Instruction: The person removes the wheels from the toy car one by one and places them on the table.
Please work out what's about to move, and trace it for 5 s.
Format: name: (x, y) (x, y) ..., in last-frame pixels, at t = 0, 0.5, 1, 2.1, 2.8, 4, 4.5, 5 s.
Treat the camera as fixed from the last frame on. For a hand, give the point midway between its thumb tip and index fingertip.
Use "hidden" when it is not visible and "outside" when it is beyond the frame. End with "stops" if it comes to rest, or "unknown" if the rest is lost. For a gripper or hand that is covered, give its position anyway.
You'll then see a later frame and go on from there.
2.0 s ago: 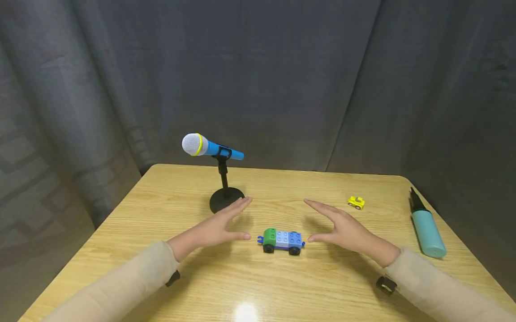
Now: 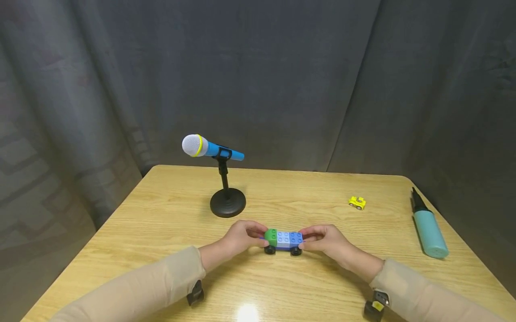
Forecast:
blue and green toy block car: (283, 240) (283, 237) (280, 229) (271, 210) (268, 211) (271, 216) (268, 215) (266, 221)
black toy wheel: (296, 251) (297, 246) (295, 238) (284, 206) (282, 208) (283, 215) (285, 205) (287, 195)
black toy wheel: (270, 250) (270, 247) (267, 244) (265, 229) (263, 232) (263, 236) (261, 234) (257, 241)
left hand: (271, 240) (272, 237) (283, 233) (278, 214) (275, 216) (278, 221) (275, 219) (272, 226)
right hand: (303, 243) (303, 235) (300, 226) (297, 203) (285, 215) (289, 222) (290, 212) (293, 200)

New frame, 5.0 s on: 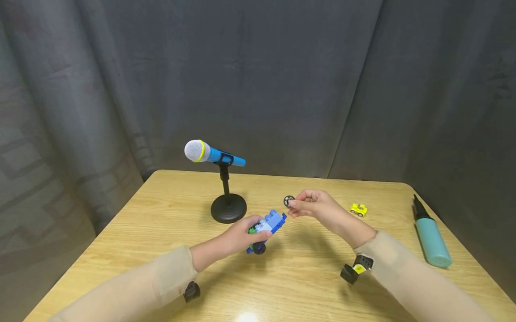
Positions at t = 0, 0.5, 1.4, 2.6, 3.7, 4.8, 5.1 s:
blue and green toy block car: (268, 227) (268, 234) (268, 240) (270, 228) (273, 221) stops
black toy wheel: (289, 201) (278, 206) (268, 215) stops
black toy wheel: (259, 248) (259, 255) (259, 261) (267, 249) (267, 240) stops
left hand: (273, 232) (273, 239) (274, 247) (275, 231) (280, 228) stops
right hand: (294, 206) (283, 206) (273, 215) (292, 215) (269, 251) (268, 254) (269, 256)

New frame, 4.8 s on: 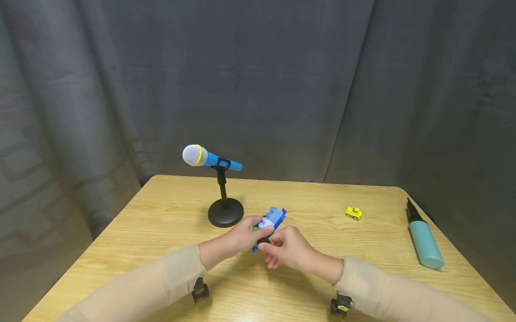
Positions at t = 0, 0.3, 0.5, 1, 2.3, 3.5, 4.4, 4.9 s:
blue and green toy block car: (269, 224) (269, 224) (268, 224) (263, 237) (269, 244) (268, 241) (267, 232) (264, 223)
black toy wheel: (263, 241) (262, 243) (262, 243) (275, 225) (281, 215) (281, 220) stops
left hand: (276, 232) (276, 231) (276, 232) (275, 240) (274, 251) (275, 248) (274, 238) (274, 230)
right hand: (265, 256) (265, 258) (264, 258) (279, 234) (286, 215) (292, 213) (278, 218) (277, 216)

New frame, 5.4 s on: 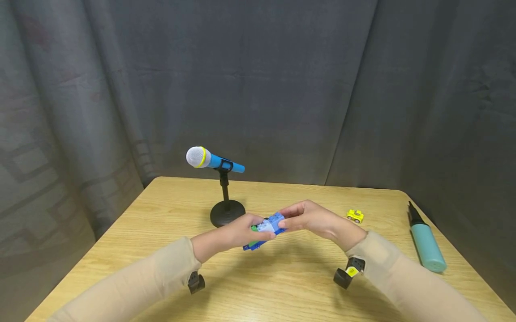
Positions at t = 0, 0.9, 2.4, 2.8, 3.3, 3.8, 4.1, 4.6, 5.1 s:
blue and green toy block car: (267, 227) (274, 200) (263, 210) (265, 214) (270, 221) (271, 221) (268, 215) (266, 219) (267, 221)
black toy wheel: hidden hidden (265, 196) (271, 198) (280, 204) (284, 209) (284, 210) (280, 216) (280, 219)
black toy wheel: hidden hidden hidden hidden (282, 235) (277, 239) (265, 233) (257, 236) (259, 238)
left hand: (275, 238) (276, 223) (270, 209) (273, 212) (276, 220) (273, 219) (272, 215) (272, 222) (272, 225)
right hand: (279, 223) (292, 198) (276, 228) (279, 222) (286, 208) (287, 212) (288, 215) (281, 224) (282, 229)

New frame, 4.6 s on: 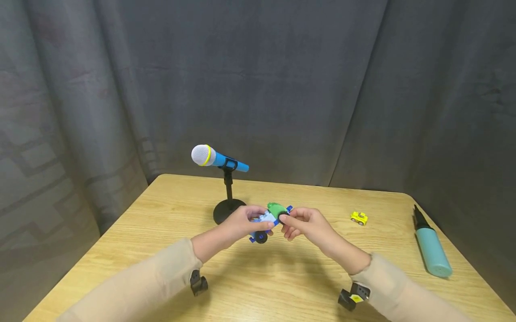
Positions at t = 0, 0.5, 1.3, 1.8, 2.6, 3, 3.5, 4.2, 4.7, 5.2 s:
black toy wheel: (284, 216) (284, 219) (285, 218) (287, 216) (300, 199) (302, 206) (304, 218) (301, 222) stops
right hand: (285, 224) (285, 229) (287, 227) (289, 226) (303, 206) (308, 208) (309, 218) (307, 222) stops

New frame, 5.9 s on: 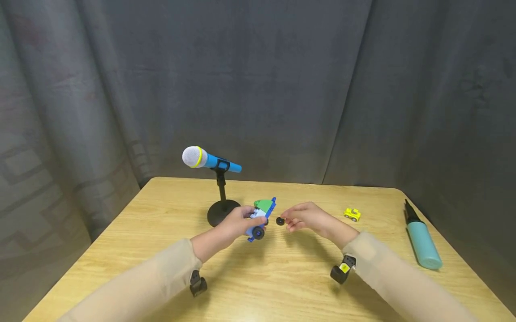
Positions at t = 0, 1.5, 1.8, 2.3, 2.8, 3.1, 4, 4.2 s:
blue and green toy block car: (260, 216) (264, 212) (263, 213) (261, 212) (259, 217) (259, 221) (263, 226) (263, 226)
black toy wheel: (258, 233) (261, 229) (261, 230) (268, 224) (286, 212) (294, 209) (314, 209) (315, 211)
left hand: (265, 216) (268, 216) (269, 221) (267, 217) (266, 220) (263, 221) (268, 226) (269, 226)
right hand: (287, 220) (261, 242) (262, 245) (268, 234) (289, 220) (300, 216) (318, 210) (320, 213)

